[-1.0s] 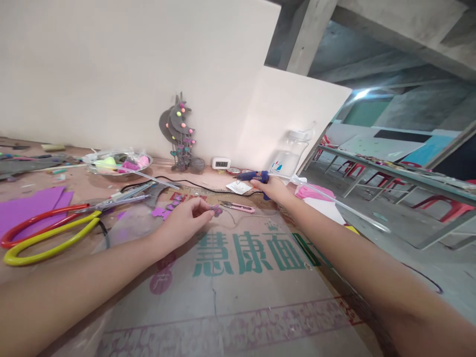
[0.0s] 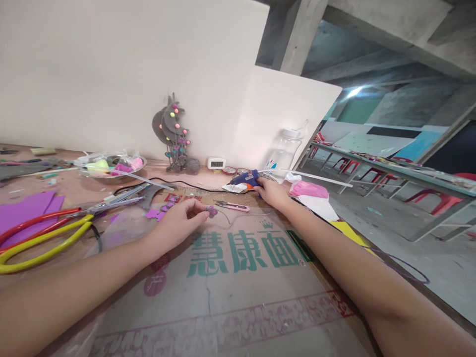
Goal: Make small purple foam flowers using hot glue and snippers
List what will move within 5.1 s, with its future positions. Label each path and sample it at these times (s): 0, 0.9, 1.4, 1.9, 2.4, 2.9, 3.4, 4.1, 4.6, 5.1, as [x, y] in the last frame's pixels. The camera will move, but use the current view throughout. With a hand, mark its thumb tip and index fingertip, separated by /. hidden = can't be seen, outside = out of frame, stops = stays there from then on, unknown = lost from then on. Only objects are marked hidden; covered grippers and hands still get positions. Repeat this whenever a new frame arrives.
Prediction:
blue hot glue gun: [246, 178] [236, 173] stops
small purple foam flower on a string: [212, 211] [213, 212] [212, 212] [212, 212] [212, 212] [212, 211] [214, 216] [214, 217] [214, 216] [215, 221]
left hand: [210, 214]/[207, 218] [210, 213]/[206, 218] [209, 214]/[206, 219] [210, 214]/[208, 219] [210, 214]/[207, 219] [208, 212]/[205, 216] [210, 218]/[207, 223] [210, 219]/[209, 224] [210, 218]/[208, 222] [212, 222]/[212, 227]
right hand: [255, 187]/[254, 183] [242, 179]/[243, 175] [237, 182]/[239, 178] [238, 185]/[239, 178] [246, 185]/[246, 181] [219, 218]/[224, 203] [226, 214]/[223, 207] [226, 214]/[224, 201] [224, 219]/[223, 208] [223, 218]/[220, 220]

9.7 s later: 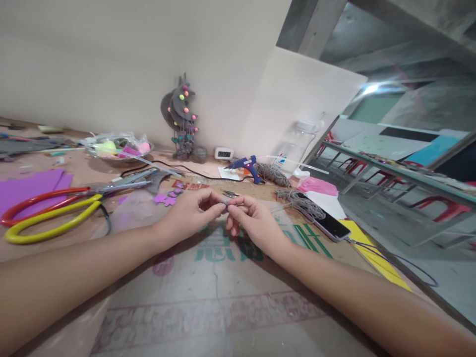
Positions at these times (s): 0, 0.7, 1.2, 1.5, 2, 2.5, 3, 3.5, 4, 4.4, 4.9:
left hand: [224, 206]/[223, 210] [225, 205]/[226, 206] [224, 208]/[226, 211] [228, 211]/[230, 208] [225, 209]/[226, 217] [226, 207]/[227, 217] [227, 208]/[232, 220] [226, 209]/[230, 219] [228, 209]/[230, 209] [224, 204]/[229, 208] [223, 204]/[223, 211]

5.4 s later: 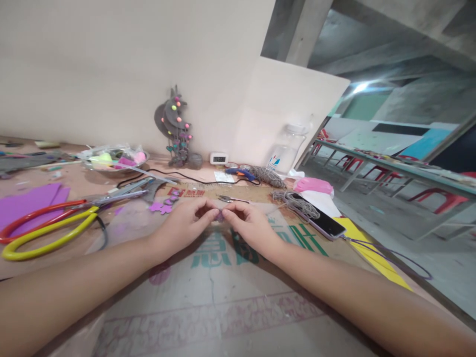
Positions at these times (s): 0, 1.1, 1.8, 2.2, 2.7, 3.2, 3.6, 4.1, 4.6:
blue hot glue gun: [240, 172] [240, 169] [235, 153] [261, 165] [254, 205] [247, 211] stops
small purple foam flower on a string: [220, 215] [220, 208] [219, 210] [215, 210] [213, 205] stops
left hand: [217, 211]/[218, 218] [217, 207]/[216, 214] [216, 209]/[213, 216] [215, 209]/[213, 214] [212, 205]/[207, 210] stops
right hand: [224, 212]/[222, 219] [248, 170]/[250, 168] [240, 165]/[241, 160] [252, 177]/[250, 180] [249, 215]/[246, 217] [242, 221]/[248, 223] stops

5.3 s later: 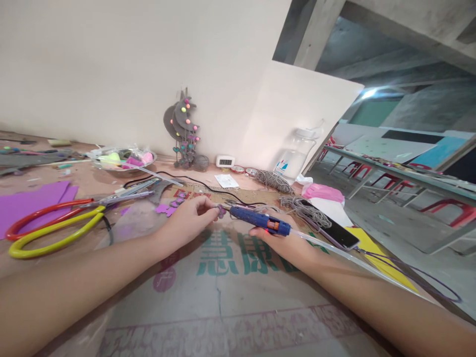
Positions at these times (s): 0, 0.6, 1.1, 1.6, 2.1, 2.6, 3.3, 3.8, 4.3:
blue hot glue gun: [257, 218] [280, 185] [249, 169] [245, 173] stops
small purple foam flower on a string: [221, 210] [220, 207] [221, 210] [223, 210] [223, 210] [229, 216] stops
left hand: [219, 210]/[215, 216] [220, 206]/[215, 213] [223, 208]/[217, 215] [223, 209]/[217, 216] [223, 210]/[217, 217] [226, 215]/[221, 220] stops
right hand: [250, 229]/[258, 230] [273, 196]/[265, 211] [244, 176]/[249, 178] unknown

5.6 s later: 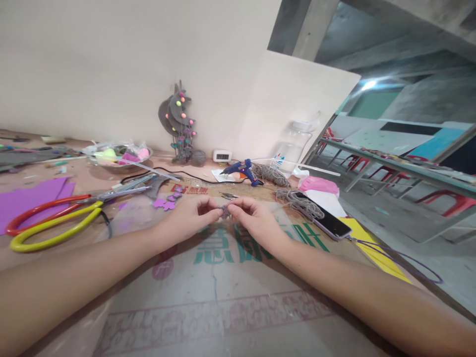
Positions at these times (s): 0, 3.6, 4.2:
right hand: [229, 207]/[228, 210] [291, 224]/[279, 216] [232, 209]/[229, 220]

